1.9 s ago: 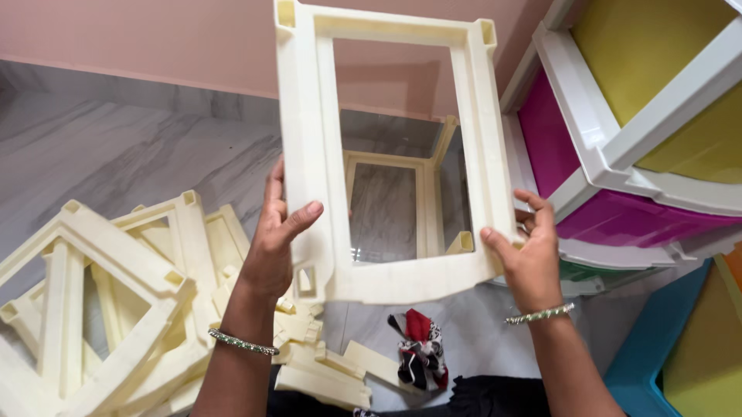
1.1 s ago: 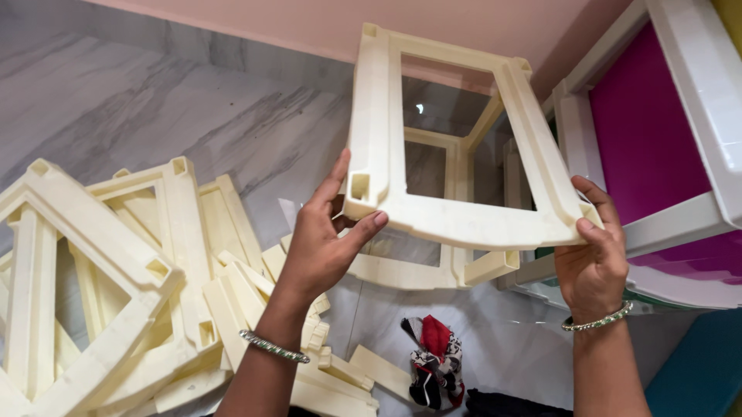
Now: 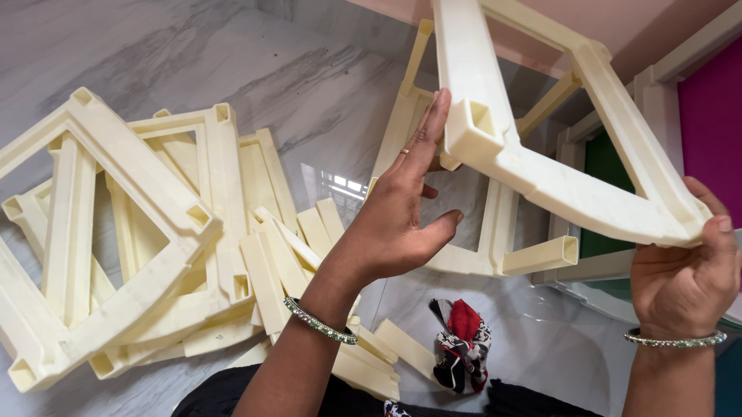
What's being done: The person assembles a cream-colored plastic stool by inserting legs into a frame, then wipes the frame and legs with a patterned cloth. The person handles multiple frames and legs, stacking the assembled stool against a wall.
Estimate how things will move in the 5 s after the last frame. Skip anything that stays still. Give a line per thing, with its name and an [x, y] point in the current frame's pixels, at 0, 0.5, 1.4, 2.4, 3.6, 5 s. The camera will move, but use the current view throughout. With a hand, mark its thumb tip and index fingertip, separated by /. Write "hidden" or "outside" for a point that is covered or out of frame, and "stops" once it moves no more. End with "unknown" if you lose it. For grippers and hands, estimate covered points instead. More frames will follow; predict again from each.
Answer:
cream rectangular plastic frame: [556, 114] [556, 116] [528, 111] [509, 125] [499, 125] [483, 136]
left hand: [453, 216]/[438, 86] [452, 216]/[435, 86] [407, 174]/[386, 87] [374, 194]/[378, 140] [378, 199]/[394, 134] [366, 211]/[395, 126]
right hand: [722, 217]/[691, 180] [740, 222]/[687, 188] [665, 227]/[657, 183] [591, 235]/[601, 215] [534, 254]/[581, 194] [456, 278]/[482, 231]

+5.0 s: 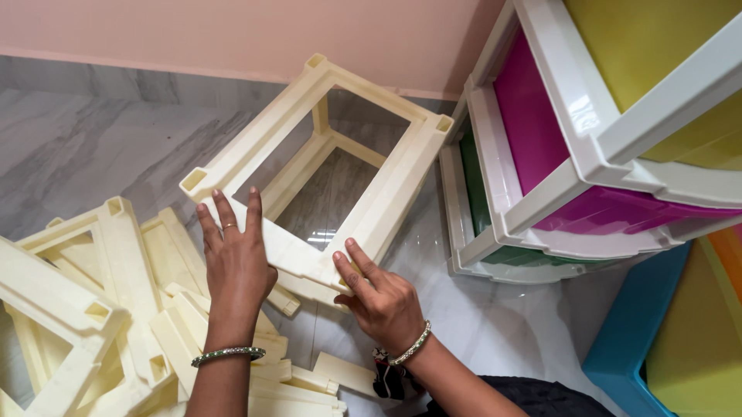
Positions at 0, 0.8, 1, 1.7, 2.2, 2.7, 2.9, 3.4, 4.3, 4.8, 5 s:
cream rectangular plastic frame: [325, 176] [333, 171] [335, 176] [349, 176] [357, 186] [373, 184] [376, 185] [375, 182] [371, 165] [373, 169] [370, 179]
cream base frame with upright legs: [319, 220] [335, 207] [335, 208] [344, 213] [355, 224] [362, 213] stops
left hand: [252, 265]/[252, 188] [250, 252]/[271, 184] [252, 251]/[272, 183] [294, 263]/[292, 207] [356, 250]/[328, 204] [354, 264]/[310, 208] [363, 271]/[309, 205] [363, 286]/[307, 202] [354, 271]/[299, 200] [342, 288]/[304, 233] [370, 354]/[341, 291]
right hand: [337, 300]/[336, 256] [426, 74]/[474, 38] [411, 128]/[446, 102] [391, 275]/[367, 240] [399, 206]/[413, 157] [281, 126]/[296, 74] [288, 146]/[306, 97] [369, 242]/[378, 193] [429, 237]/[437, 210] [424, 278]/[431, 240] [416, 329]/[419, 289]

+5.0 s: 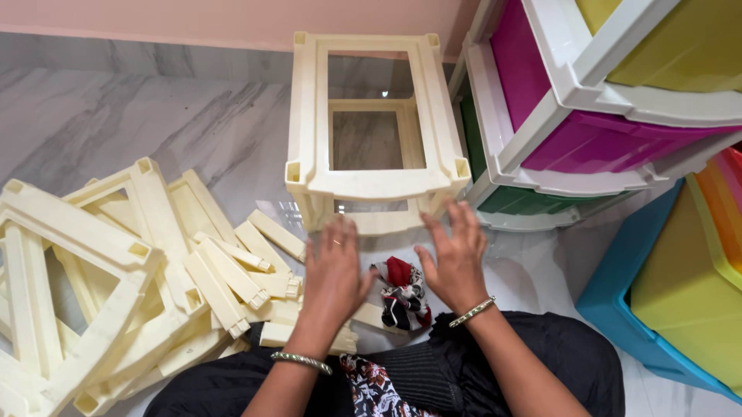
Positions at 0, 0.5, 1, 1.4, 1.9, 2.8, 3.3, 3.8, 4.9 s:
red, black and white patterned cloth: [403, 295] [402, 281] [392, 255] [399, 248] [485, 238] [372, 280] [415, 241] [422, 263] [364, 287]
cream plastic leg: [371, 315] [371, 315] [371, 315] [371, 300] [376, 286] [363, 260] [392, 296] [377, 263] [373, 288]
left hand: [376, 272]/[350, 217] [388, 295]/[386, 292] [386, 262]/[376, 267] [375, 301]/[383, 288] [371, 271]/[382, 253] [354, 256]/[372, 243] [411, 303]/[409, 266] [364, 262]/[357, 247] [372, 268]/[382, 260]
right hand: [417, 254]/[420, 217] [406, 308]/[387, 260] [401, 261]/[405, 254] [411, 246]/[404, 229] [488, 236]/[512, 224] [368, 324]/[354, 293] [404, 245]/[406, 235] [417, 239]/[414, 249] [374, 301]/[364, 289]

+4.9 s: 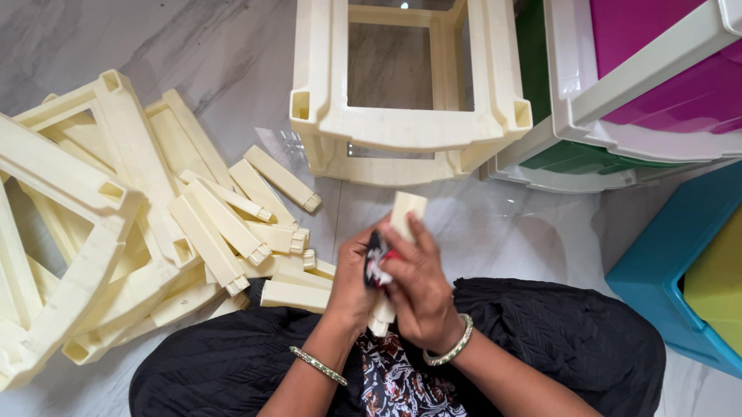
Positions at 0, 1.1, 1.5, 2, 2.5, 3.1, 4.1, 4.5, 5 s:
red, black and white patterned cloth: [380, 259] [389, 299] hidden [486, 214] [391, 268] [507, 209] [475, 276] [593, 198] [496, 222]
cream plastic leg: [394, 264] [374, 234] [403, 264] [426, 262] [374, 230] [405, 280] [387, 244] [416, 278] [405, 268]
left hand: [391, 236]/[403, 225] [360, 221]/[374, 200] [395, 235]/[418, 223] [437, 275]/[438, 246] [355, 225]/[378, 217] [406, 247]/[427, 252] [369, 228]/[384, 214] [433, 264]/[422, 230] [412, 252]/[406, 222]
right hand: [393, 277]/[382, 263] [357, 312]/[351, 284] [406, 257]/[397, 235] [458, 204]/[457, 201] [366, 294]/[357, 257] [419, 243]/[418, 208] [382, 291]/[373, 245] [438, 222]/[434, 204] [420, 230]/[423, 219]

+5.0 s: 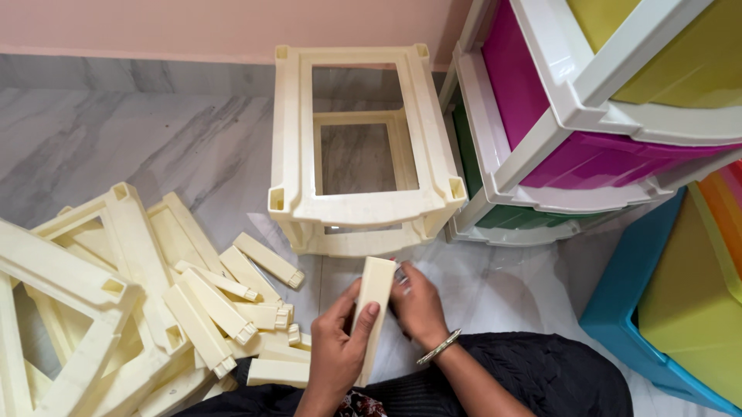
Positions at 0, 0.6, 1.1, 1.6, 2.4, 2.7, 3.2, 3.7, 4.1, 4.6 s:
red, black and white patterned cloth: [398, 278] [382, 303] [382, 303] [382, 303] [382, 303] [382, 303] [382, 303] [382, 303] [382, 303] [392, 300]
cream plastic leg: [370, 319] [375, 313] [381, 294] [401, 224] [260, 39] [254, 39] [250, 34] [258, 33] stops
left hand: [375, 304]/[370, 278] [368, 292]/[352, 263] [332, 240]/[344, 194] [332, 250]/[341, 217] [350, 246]/[347, 222] [355, 246]/[351, 224] [357, 239]/[350, 226] [329, 235]/[335, 214] [316, 247]/[331, 199] [378, 301]/[377, 282]
right hand: [388, 282]/[391, 272] [373, 301]/[360, 288] [375, 291]/[385, 271] [392, 240]/[397, 205] [252, 65]/[258, 27] [247, 61]/[248, 24] [245, 57]/[247, 27] [275, 99]/[280, 61] [407, 265]/[416, 230] [394, 311]/[393, 289]

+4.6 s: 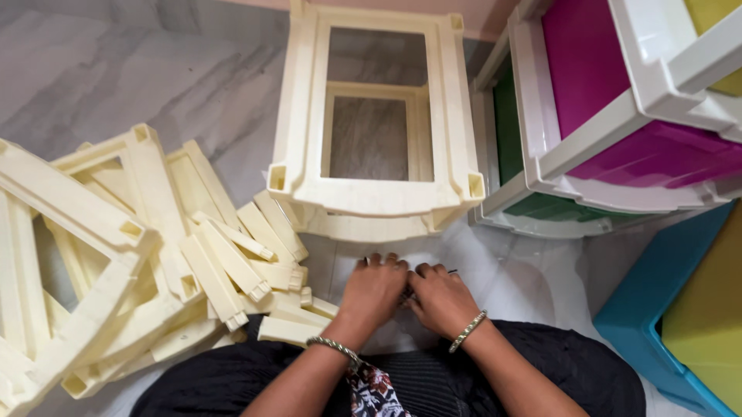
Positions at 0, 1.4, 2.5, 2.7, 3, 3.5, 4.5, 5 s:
red, black and white patterned cloth: [409, 290] [408, 293] [447, 283] [412, 290] [390, 300] [397, 288] [416, 283] [395, 303]
cream plastic leg: [212, 283] [208, 301] [399, 288] [409, 282] [391, 266] [404, 263] [407, 281] [413, 273]
left hand: [397, 290]/[398, 271] [234, 276]/[206, 272] [370, 314]/[392, 264] [382, 275]/[411, 258] [368, 263]/[394, 250] [359, 257]/[407, 272] [397, 272]/[412, 252] [395, 275]/[419, 268]
right hand: [413, 302]/[413, 279] [393, 279]/[404, 277] [433, 298]/[451, 282] [402, 322]/[401, 299] [371, 351]/[369, 329] [389, 320]/[379, 290] [408, 304]/[416, 283] [390, 330]/[381, 304]

